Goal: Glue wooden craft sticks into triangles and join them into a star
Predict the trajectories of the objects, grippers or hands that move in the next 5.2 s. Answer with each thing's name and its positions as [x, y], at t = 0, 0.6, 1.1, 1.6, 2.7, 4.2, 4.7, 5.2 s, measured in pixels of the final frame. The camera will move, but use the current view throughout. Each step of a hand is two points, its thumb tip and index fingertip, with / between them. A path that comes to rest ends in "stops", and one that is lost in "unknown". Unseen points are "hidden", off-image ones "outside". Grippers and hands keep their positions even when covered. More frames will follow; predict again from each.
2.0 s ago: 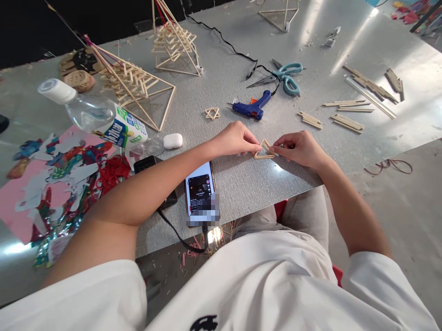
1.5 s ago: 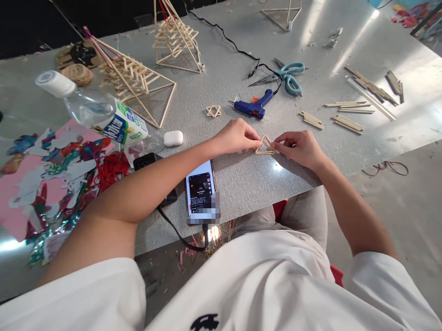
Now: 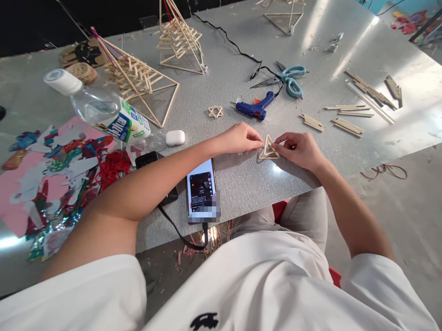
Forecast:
wooden stick triangle: [268, 148] [277, 136] [271, 162] [266, 154] [265, 154] [267, 154] [266, 163] [268, 161]
left hand: [261, 145]/[262, 150] [260, 151]/[262, 146] [256, 142]/[256, 143] [256, 150]/[256, 149] [263, 165]/[253, 148] [253, 160]/[253, 151] [250, 162]/[254, 159] [255, 160]/[256, 159]
right hand: [269, 146]/[274, 148] [278, 141]/[286, 140] [282, 163]/[277, 165] [278, 158]/[273, 159] [279, 149]/[272, 150] [278, 149]/[272, 148] [277, 156]/[271, 154] [279, 154]/[272, 154]

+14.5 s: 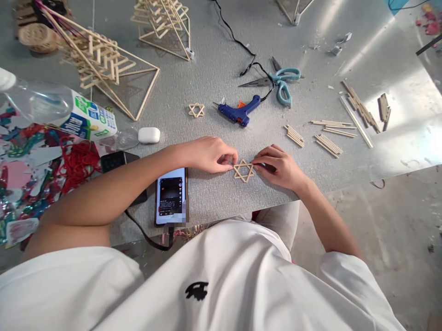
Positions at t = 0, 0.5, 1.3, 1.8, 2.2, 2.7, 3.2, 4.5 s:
left hand: [229, 168]/[231, 167] [229, 168]/[232, 167] [228, 167]/[232, 167] [227, 167]/[232, 166] [225, 169]/[232, 165] [230, 181]/[241, 158] [231, 180]/[241, 161] [232, 178]/[240, 161]
right hand: [255, 166]/[249, 166] [255, 166]/[249, 165] [255, 166]/[249, 165] [257, 165]/[250, 164] [265, 162]/[253, 160] stops

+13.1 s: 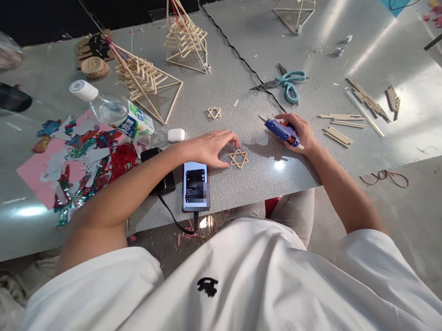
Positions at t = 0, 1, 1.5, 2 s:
wooden stick triangle: [239, 159] [234, 149] [232, 144] [232, 144]
wooden stick triangle: [238, 158] [234, 148] [232, 144] [232, 144]
blue hot glue gun: [282, 131] [280, 135] [275, 141] [277, 140]
left hand: [229, 164]/[235, 148] [226, 152]/[230, 139] [233, 152]/[236, 132] [236, 154]/[239, 123]
right hand: [279, 141]/[274, 120] [278, 144]/[272, 126] [271, 146]/[268, 133] [272, 144]/[270, 133]

